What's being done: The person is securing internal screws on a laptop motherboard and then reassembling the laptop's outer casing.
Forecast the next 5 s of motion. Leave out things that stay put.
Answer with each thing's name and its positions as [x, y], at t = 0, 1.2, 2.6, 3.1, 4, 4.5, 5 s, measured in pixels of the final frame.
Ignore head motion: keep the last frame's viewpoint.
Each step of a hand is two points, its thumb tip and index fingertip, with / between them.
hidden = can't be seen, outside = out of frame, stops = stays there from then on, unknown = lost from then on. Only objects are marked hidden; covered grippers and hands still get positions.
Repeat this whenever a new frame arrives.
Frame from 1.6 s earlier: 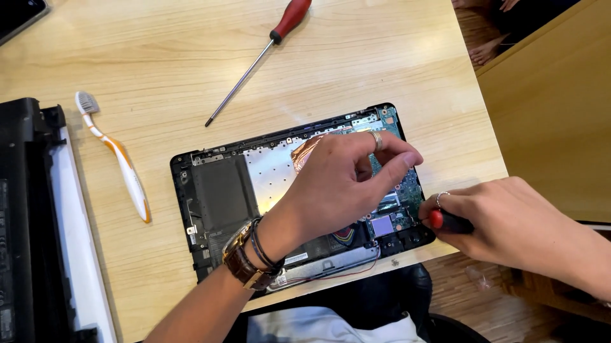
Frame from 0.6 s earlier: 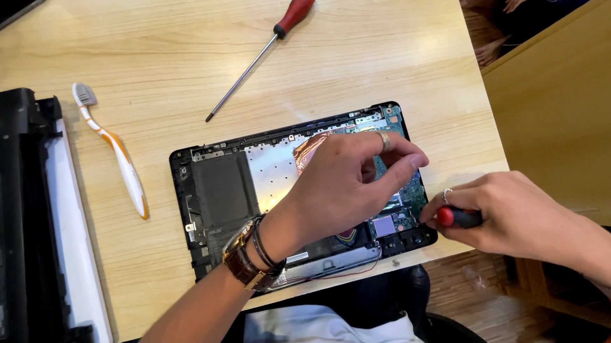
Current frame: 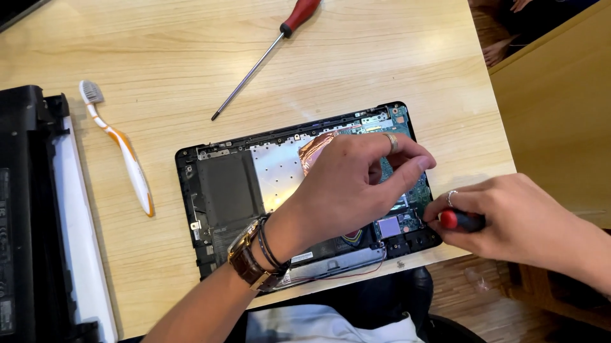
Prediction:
red and black handled screwdriver: [458, 221] [462, 208] [458, 226] [470, 217] [461, 227] [472, 236] [458, 233]
right hand: [443, 226]/[437, 227] [437, 223]/[437, 225] [445, 231]/[445, 230] [445, 225]/[442, 225] [442, 230]/[440, 228] [443, 226]/[442, 214] [433, 229]/[426, 216]

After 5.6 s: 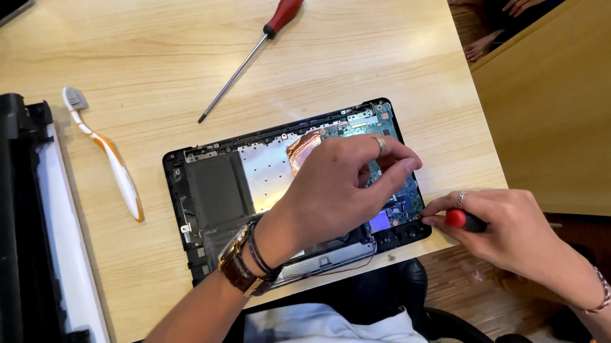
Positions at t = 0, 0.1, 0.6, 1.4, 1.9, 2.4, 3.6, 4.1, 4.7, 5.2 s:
red and black handled screwdriver: [463, 220] [462, 219] [453, 214] [434, 185] [437, 188] [439, 187] hidden [540, 304] [545, 299] [545, 293]
left hand: [413, 164]/[412, 177] [413, 164]/[412, 175] [409, 167]/[409, 179] [416, 182]/[419, 183] [407, 213]/[412, 214] [408, 215]/[411, 213] [411, 222]/[411, 217] [405, 216]/[392, 227] [420, 213]/[409, 214] [416, 209]/[408, 210]
right hand: [433, 225]/[431, 217] [434, 225]/[430, 217] [435, 223]/[423, 220] [414, 219]/[435, 218] stops

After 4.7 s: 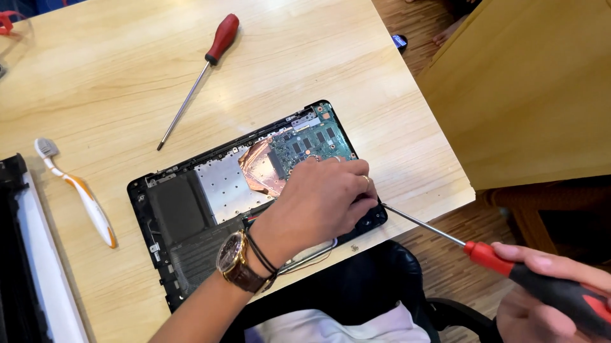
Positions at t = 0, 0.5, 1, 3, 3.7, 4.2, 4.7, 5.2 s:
red and black handled screwdriver: [501, 264] [507, 259] [517, 276] hidden hidden hidden hidden [492, 230]
left hand: [374, 200]/[366, 203] [369, 197]/[364, 199] [372, 209]/[370, 209] [378, 230]/[377, 247] [379, 221]/[375, 204] [314, 217]/[285, 229] [158, 274]/[166, 280] [168, 266]/[173, 276]
right hand: [546, 288]/[526, 262] [584, 302]/[551, 260] [572, 307]/[555, 279] unknown

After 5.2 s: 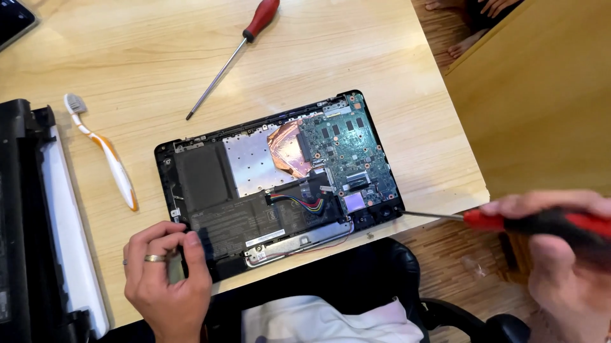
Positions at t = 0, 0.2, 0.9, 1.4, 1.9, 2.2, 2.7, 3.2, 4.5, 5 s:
red and black handled screwdriver: [511, 223] [459, 143] [429, 130] [459, 150] [476, 159] [476, 167] [439, 151] [425, 134] [429, 135] [450, 139]
left hand: [186, 230]/[189, 241] [210, 245]/[197, 249] [390, 242]/[409, 235] [389, 209]/[430, 207] [392, 219]/[427, 207] [389, 222]/[429, 213] [390, 220]/[427, 214] [409, 242]/[430, 231] [401, 241]/[417, 214] [395, 234]/[417, 214]
right hand: [541, 230]/[514, 207] [445, 141]/[463, 101] [407, 123]/[415, 84] [441, 158]/[459, 112] [463, 167]/[489, 121] [462, 177]/[484, 133] [415, 156]/[433, 113] [396, 129]/[409, 91] [399, 129]/[417, 92] [420, 130]/[439, 92]

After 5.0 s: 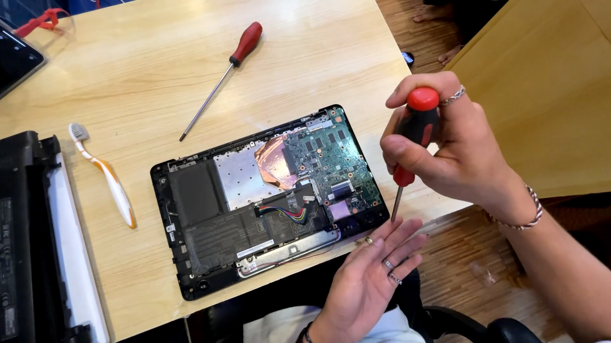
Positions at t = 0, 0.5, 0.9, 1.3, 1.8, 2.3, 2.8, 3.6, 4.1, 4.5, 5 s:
red and black handled screwdriver: [411, 145] [427, 160] [488, 224] [456, 289] [473, 290] [447, 300] [491, 280] [481, 274] [493, 272] [492, 266] [488, 264]
left hand: [381, 238]/[403, 218] [378, 239]/[400, 218] [378, 240]/[399, 221] [378, 241]/[398, 222] [380, 242]/[397, 221] [380, 256]/[396, 235] [384, 256]/[400, 247] [420, 232]/[393, 258] [391, 253]/[375, 268] [363, 228]/[350, 246] [358, 228]/[341, 254]
right hand: [384, 138]/[398, 103] [411, 164]/[432, 126] [524, 236]/[481, 214] [475, 331]/[455, 293] [521, 333]/[468, 291] outside/[452, 310] [517, 314]/[523, 283] [500, 305]/[541, 309] [512, 316]/[550, 307] [512, 305]/[560, 309] [514, 302]/[559, 304]

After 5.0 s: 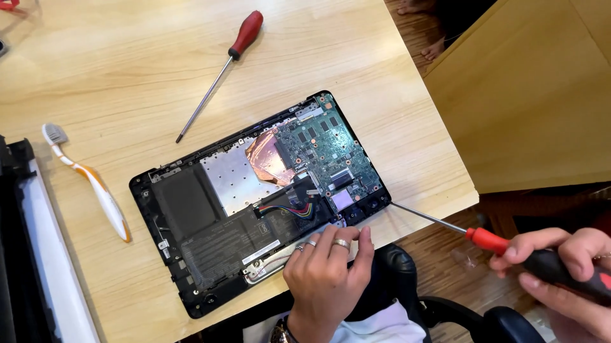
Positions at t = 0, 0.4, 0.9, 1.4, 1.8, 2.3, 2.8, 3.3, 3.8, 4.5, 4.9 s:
red and black handled screwdriver: [501, 247] [490, 227] [475, 247] [501, 245] [498, 237] [482, 219] [468, 164] [373, 122] stops
left hand: [365, 226]/[351, 255] [363, 228]/[354, 243] [369, 218]/[361, 223] [381, 219]/[383, 208] [399, 222]/[394, 224] [389, 208]/[374, 203] [328, 267]/[325, 273] [316, 218]/[300, 204] [298, 199]/[302, 180] [304, 189]/[302, 176] [305, 189]/[298, 173]
right hand: [529, 280]/[575, 278] [516, 254]/[563, 247] [501, 287]/[528, 272] [520, 283]/[556, 281] [572, 279]/[557, 275] [524, 253]/[545, 254] [491, 205]/[483, 170] [384, 154]/[374, 160] [328, 198]/[320, 179] [315, 184]/[310, 175] [314, 185]/[313, 171]

